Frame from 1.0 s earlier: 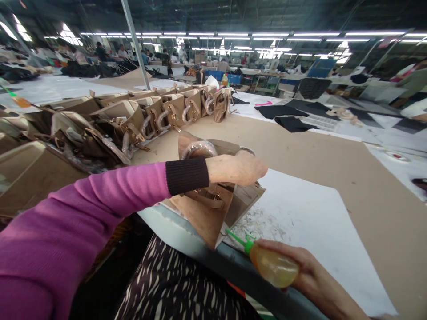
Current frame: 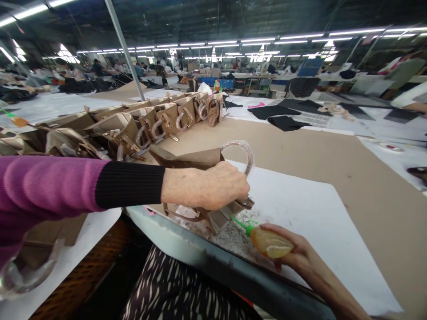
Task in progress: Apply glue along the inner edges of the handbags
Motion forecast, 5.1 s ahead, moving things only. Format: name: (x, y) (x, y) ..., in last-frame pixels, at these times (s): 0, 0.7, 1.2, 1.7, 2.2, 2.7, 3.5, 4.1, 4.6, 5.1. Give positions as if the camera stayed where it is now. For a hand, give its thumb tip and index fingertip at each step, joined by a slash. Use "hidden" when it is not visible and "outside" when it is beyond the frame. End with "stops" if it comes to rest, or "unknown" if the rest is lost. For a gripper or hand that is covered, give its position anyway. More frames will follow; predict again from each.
tan handbag with wrapped handles: (200, 187) (177, 211) (180, 213) (180, 217) (180, 219) (181, 218) stops
glue bottle with green nozzle: (269, 242) (262, 245) (262, 241) (262, 240) (265, 246) (261, 256) (252, 293) (257, 287) (253, 292) hidden
left hand: (224, 192)/(231, 199) (206, 212)/(204, 207) (210, 216)/(209, 208) (208, 220)/(209, 211) (211, 219)/(210, 208) (212, 219)/(209, 210) (208, 216)/(209, 209) stops
right hand: (274, 255)/(258, 229) (274, 266)/(252, 231) (269, 256)/(251, 227) (268, 255)/(253, 227) (269, 261)/(254, 230) (269, 275)/(249, 238) (250, 318)/(235, 271) (263, 306)/(245, 265) (255, 302)/(239, 266) unknown

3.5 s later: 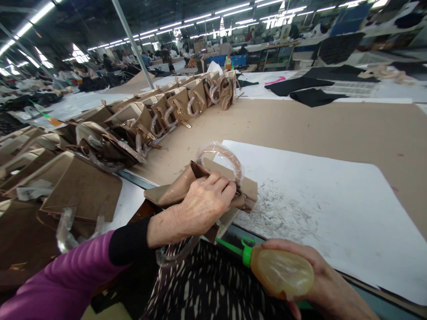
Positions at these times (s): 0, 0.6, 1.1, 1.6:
right hand: (278, 293)/(259, 250) (293, 284)/(269, 245) (284, 280)/(262, 245) unknown

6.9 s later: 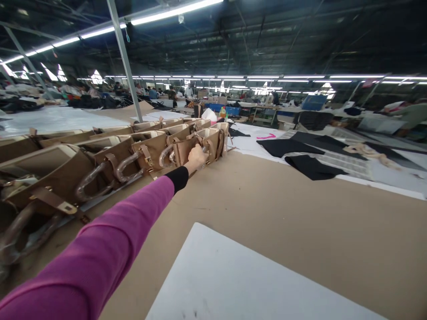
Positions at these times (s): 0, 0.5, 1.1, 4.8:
left hand: (207, 156)/(201, 151) (239, 271)/(239, 267) unknown

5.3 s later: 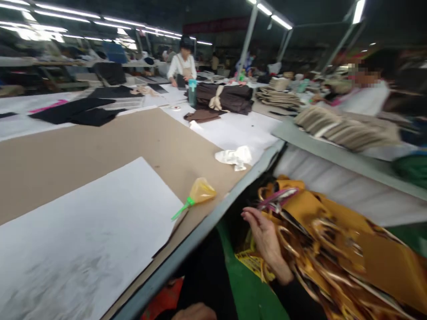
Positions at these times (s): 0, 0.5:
right hand: (248, 214)/(244, 212) (269, 263)/(269, 266)

